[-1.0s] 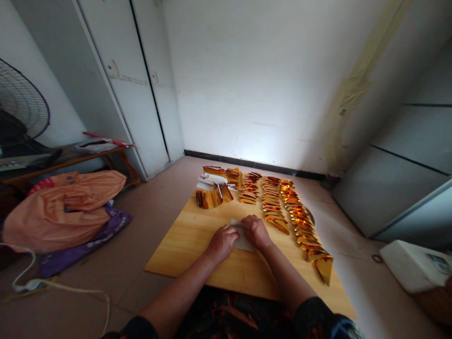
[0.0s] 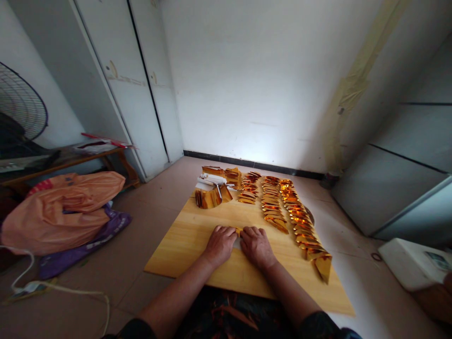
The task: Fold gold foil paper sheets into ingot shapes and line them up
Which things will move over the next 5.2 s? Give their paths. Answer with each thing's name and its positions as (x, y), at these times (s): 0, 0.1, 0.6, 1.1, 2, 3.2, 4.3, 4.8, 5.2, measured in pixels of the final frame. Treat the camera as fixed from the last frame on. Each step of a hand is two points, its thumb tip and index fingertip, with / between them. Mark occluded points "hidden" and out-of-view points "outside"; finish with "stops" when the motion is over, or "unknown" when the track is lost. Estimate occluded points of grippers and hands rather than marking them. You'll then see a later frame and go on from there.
left hand: (235, 238)/(238, 238) (234, 238)/(238, 238) (232, 239)/(238, 237) (231, 238)/(237, 238) (235, 240)/(237, 240) (241, 244)/(241, 244) (237, 250)/(242, 246) stops
right hand: (243, 240)/(241, 237) (246, 241)/(244, 238) (241, 238)/(237, 230) (249, 237)/(246, 235) (247, 246)/(245, 242) (248, 242)/(246, 241) (247, 237)/(249, 238) (248, 237)/(248, 238) (254, 237)/(248, 236)

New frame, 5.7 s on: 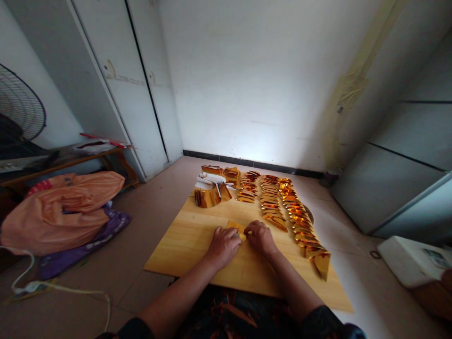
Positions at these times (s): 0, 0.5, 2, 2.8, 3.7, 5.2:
left hand: (237, 243)/(240, 245) (233, 233)/(232, 234) (227, 245)/(236, 244) (234, 240)/(234, 245) (226, 245)/(236, 246) (229, 252)/(237, 244)
right hand: (250, 233)/(245, 234) (238, 243)/(238, 246) (240, 246)/(234, 237) (240, 242)/(238, 241) (240, 234)/(242, 237) (245, 234)/(239, 234)

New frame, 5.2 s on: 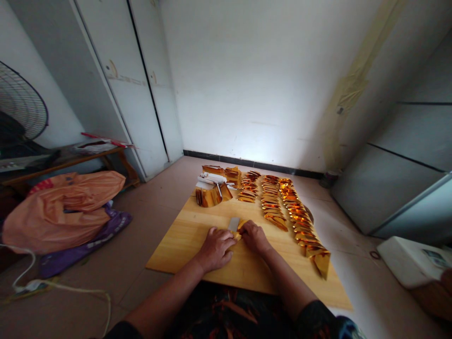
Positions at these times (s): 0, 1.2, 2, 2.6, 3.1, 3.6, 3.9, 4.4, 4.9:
left hand: (230, 252)/(238, 244) (232, 251)/(240, 242) (229, 234)/(231, 237) (227, 233)/(227, 237) (232, 238)/(228, 238) (230, 242)/(233, 237) (231, 246)/(232, 241) stops
right hand: (245, 233)/(240, 234) (231, 232)/(232, 231) (243, 235)/(238, 237) (239, 240)/(237, 242) (238, 241)/(237, 238) (244, 234)/(241, 237) (242, 234)/(241, 236) (240, 230)/(242, 231) (242, 235)/(240, 233)

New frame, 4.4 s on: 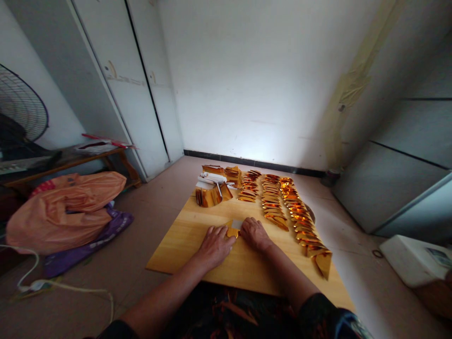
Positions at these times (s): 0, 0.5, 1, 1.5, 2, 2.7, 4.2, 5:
left hand: (231, 246)/(232, 241) (231, 246)/(233, 240) (229, 247)/(233, 239) (229, 247)/(233, 240) (229, 247)/(237, 235) (230, 246)/(236, 236) (223, 238)/(224, 237) (223, 240)/(224, 237)
right hand: (241, 229)/(243, 230) (242, 234)/(241, 233) (242, 229)/(242, 231) (243, 229)/(243, 231) (243, 229)/(241, 230) (237, 231)/(241, 226) (236, 245)/(232, 239) (236, 238)/(229, 239)

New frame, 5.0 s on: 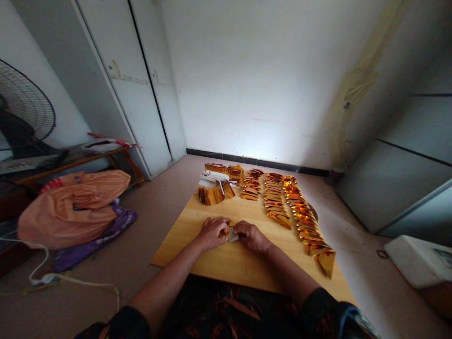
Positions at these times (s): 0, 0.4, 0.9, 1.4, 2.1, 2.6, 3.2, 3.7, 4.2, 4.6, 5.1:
gold foil paper sheet: (232, 233) (232, 233) (231, 232) (231, 231) (232, 231) (233, 230) (234, 229) (233, 227) (236, 223) stops
left hand: (225, 237)/(226, 235) (226, 239)/(226, 235) (226, 239)/(226, 235) (228, 237)/(227, 236) (229, 237)/(227, 236) (229, 237)/(226, 235) (231, 233)/(230, 233) (224, 233)/(229, 228) (230, 228)/(232, 227) (232, 225)/(233, 226) (231, 228)/(236, 227)
right hand: (238, 236)/(232, 237) (235, 238)/(233, 239) (234, 234)/(234, 234) (233, 234)/(233, 235) (234, 228)/(236, 229) (243, 230)/(237, 228) (238, 235)/(233, 237) (235, 235)/(237, 240) (241, 227)/(243, 231) (240, 227)/(241, 230) (244, 226)/(244, 229)

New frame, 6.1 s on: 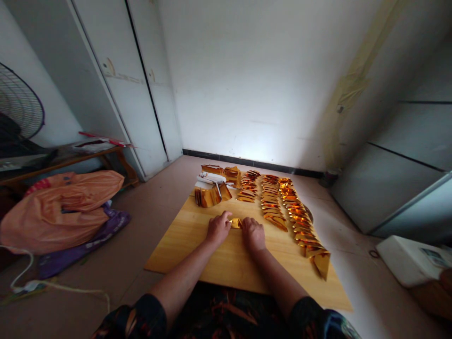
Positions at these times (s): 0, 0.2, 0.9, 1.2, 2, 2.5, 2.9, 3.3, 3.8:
left hand: (228, 223)/(231, 215) (228, 223)/(231, 216) (228, 221)/(232, 219) (229, 221)/(232, 221) (232, 223)/(237, 222) stops

